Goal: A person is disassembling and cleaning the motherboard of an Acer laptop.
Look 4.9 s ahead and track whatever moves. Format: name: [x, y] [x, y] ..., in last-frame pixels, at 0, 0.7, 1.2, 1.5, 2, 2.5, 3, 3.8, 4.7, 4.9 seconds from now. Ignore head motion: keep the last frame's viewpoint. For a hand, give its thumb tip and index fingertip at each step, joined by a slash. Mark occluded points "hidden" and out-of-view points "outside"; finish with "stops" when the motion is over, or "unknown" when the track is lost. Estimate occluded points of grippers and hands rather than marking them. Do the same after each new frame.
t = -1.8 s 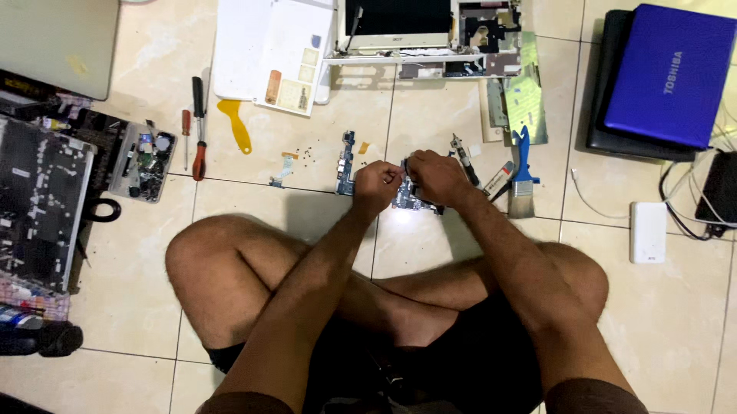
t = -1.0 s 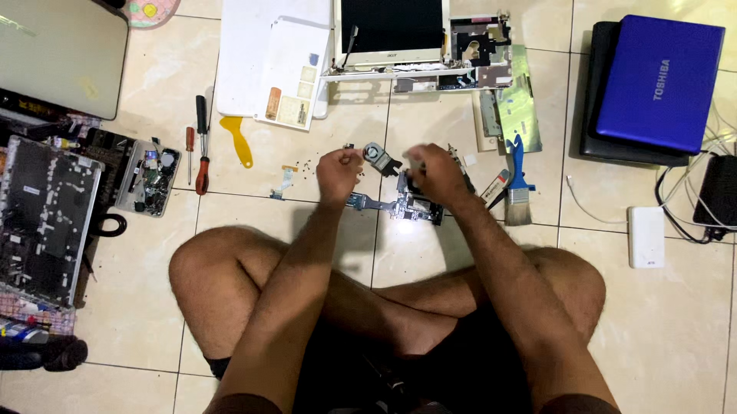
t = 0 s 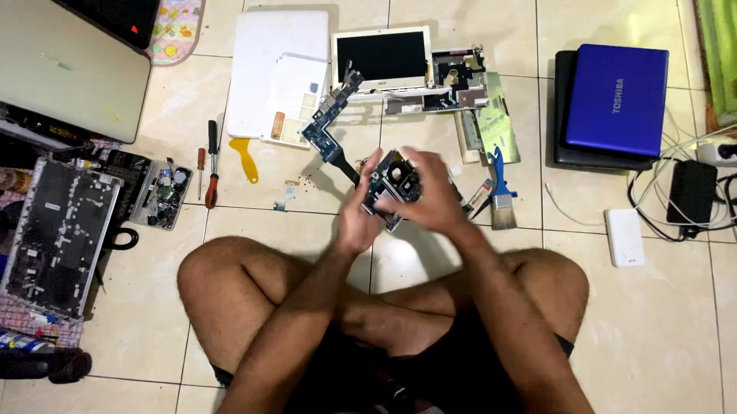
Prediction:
blue laptop motherboard with attached side board: [389, 186] [374, 193] [369, 194] [361, 196] [365, 197] [366, 188] [357, 190] [359, 187] [359, 197] [360, 193]
blue-handled paintbrush: [501, 190] [524, 168] [415, 159] [411, 174] [417, 189] [396, 202] [421, 191] [449, 176] [411, 188] [412, 188]
left hand: [355, 175]/[366, 153] [317, 161]/[361, 131] [330, 160]/[374, 132] [322, 159]/[393, 147] [327, 165]/[391, 149] [328, 150]/[386, 156] [311, 160]/[381, 139] [308, 159]/[376, 136] [318, 163]/[384, 144] [323, 159]/[388, 141]
right hand: [378, 210]/[402, 151] [502, 183]/[529, 173] [399, 159]/[413, 151] [389, 184]/[394, 172] [395, 190]/[397, 169] [372, 205]/[364, 189] [398, 188]/[391, 176] [435, 167]/[432, 158] [391, 175]/[391, 169] [395, 178]/[393, 175]

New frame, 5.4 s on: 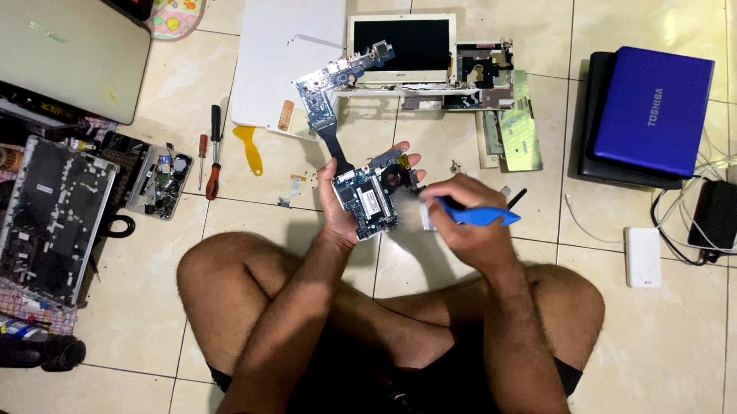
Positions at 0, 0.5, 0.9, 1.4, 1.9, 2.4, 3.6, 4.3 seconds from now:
blue laptop motherboard with attached side board: [374, 195] [378, 197] [378, 190] [373, 194] [384, 204] [385, 201] [352, 167] [382, 222]
blue-handled paintbrush: [454, 215] [477, 195] [430, 232] [477, 199] [464, 202] [440, 221] [532, 213] [530, 202]
left hand: [333, 161]/[403, 144] [330, 161]/[404, 145] [325, 159]/[399, 140] [315, 154]/[398, 138] [329, 163]/[398, 162] [333, 157]/[413, 151] [321, 165]/[323, 121] [342, 221]/[346, 207]
right hand: [432, 202]/[421, 197] [459, 169]/[455, 167] [400, 218]/[391, 214] [455, 179]/[449, 178] [431, 182]/[429, 179] [406, 205]/[399, 200] [518, 204]/[538, 196] [400, 168]/[398, 169]

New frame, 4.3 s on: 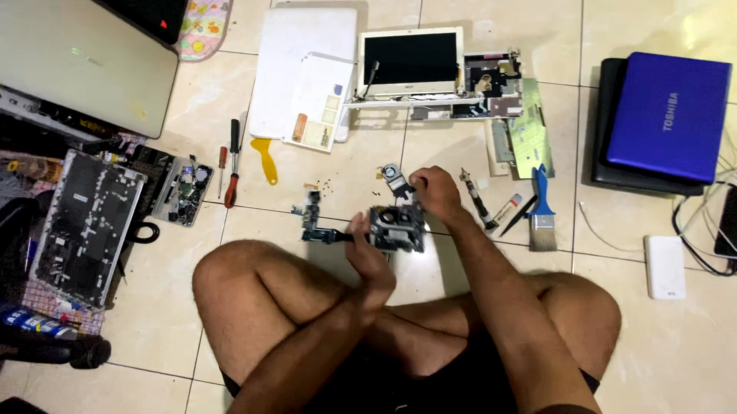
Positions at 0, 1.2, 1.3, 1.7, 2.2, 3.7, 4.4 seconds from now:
blue laptop motherboard with attached side board: [391, 228] [423, 234] stops
small cooling fan with heatsink: [396, 179] [430, 203] [432, 203] [435, 210] [433, 215] [416, 216] [413, 213]
left hand: [353, 227]/[358, 213] [412, 204]/[399, 185] [420, 202]/[415, 194] [416, 214]/[420, 214] [402, 204]/[404, 206] [400, 221]/[405, 219] [401, 224]/[406, 221]
right hand: [412, 175]/[410, 177] [453, 208]/[442, 195] [455, 207]/[444, 193] [458, 213]/[450, 200] [456, 219]/[449, 207] [412, 224]/[417, 219] [414, 221]/[414, 217]

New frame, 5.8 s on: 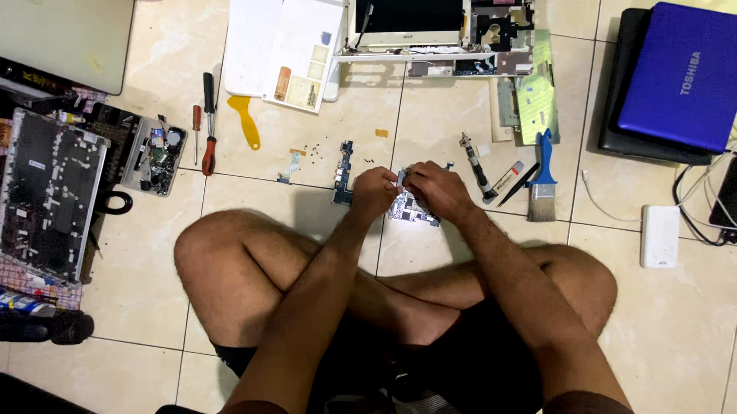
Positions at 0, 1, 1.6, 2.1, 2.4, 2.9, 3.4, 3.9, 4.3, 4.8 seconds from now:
small cooling fan with heatsink: [407, 179] [427, 183] stops
black and silver precision screwdriver: [476, 166] [476, 166] [476, 166] [476, 166] [476, 166] [476, 159] [485, 160] [495, 186] [476, 175] [472, 170]
left hand: [400, 191]/[397, 183] [407, 191]/[413, 172] [411, 189]/[414, 171] [415, 191]/[416, 174] [414, 189]/[416, 173] [409, 181]/[407, 167] [370, 164]/[371, 161] [406, 164]/[408, 169] [426, 168]/[427, 163] [424, 164]/[424, 163]
right hand: [409, 187]/[410, 185] [442, 200]/[442, 177] [440, 182]/[436, 174] [439, 185]/[443, 166] [439, 189]/[445, 170] [470, 161]/[472, 152] [472, 158]/[474, 145] [468, 178]/[472, 165] [474, 168]/[474, 168] [474, 165]/[476, 168]

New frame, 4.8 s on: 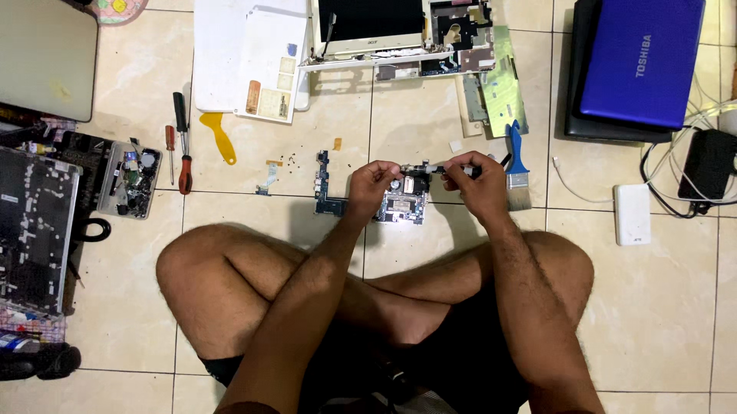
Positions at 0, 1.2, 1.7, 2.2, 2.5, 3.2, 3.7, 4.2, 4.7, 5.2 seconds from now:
black and silver precision screwdriver: [435, 169] [436, 164] [431, 167] [425, 169] [424, 170] [415, 170] [416, 172] [413, 168] [435, 166] [441, 174]
left hand: [398, 167]/[398, 166] [400, 193]/[400, 176] [400, 195]/[402, 178] [400, 194]/[400, 177] [386, 173]/[389, 169] [349, 169]/[350, 167] [396, 183]/[396, 185] [398, 188]/[398, 189] [400, 184]/[399, 185] [400, 172]/[402, 170]
right hand: [445, 164]/[447, 166] [439, 167]/[449, 152] [430, 170]/[438, 157] [427, 173]/[426, 159] [418, 176]/[415, 158] [416, 173]/[406, 155] [418, 173]/[413, 160] [411, 170]/[416, 163] [430, 167]/[430, 163] [445, 173]/[449, 166]

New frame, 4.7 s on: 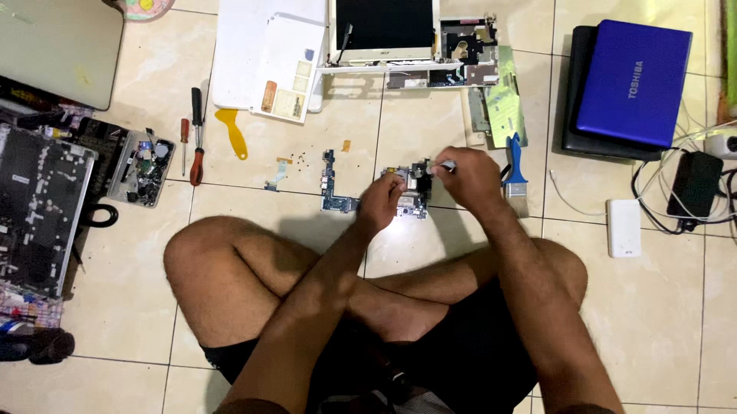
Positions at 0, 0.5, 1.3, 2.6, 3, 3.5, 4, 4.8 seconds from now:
black and silver precision screwdriver: [440, 167] [444, 175] [441, 174] [433, 171] [429, 172] [411, 180] [405, 174] [397, 173]
left hand: [404, 185]/[403, 186] [405, 172]/[407, 171] [400, 171]/[405, 172] [393, 172]/[407, 169] [390, 178]/[408, 174] [377, 176]/[390, 170] [360, 172]/[357, 166] [392, 182]/[392, 180]
right hand: [435, 168]/[435, 164] [449, 174]/[452, 168] [447, 169]/[450, 167] [427, 174]/[438, 164] [421, 176]/[430, 166] [408, 186]/[407, 174] [407, 182]/[407, 172] [405, 185]/[401, 170]

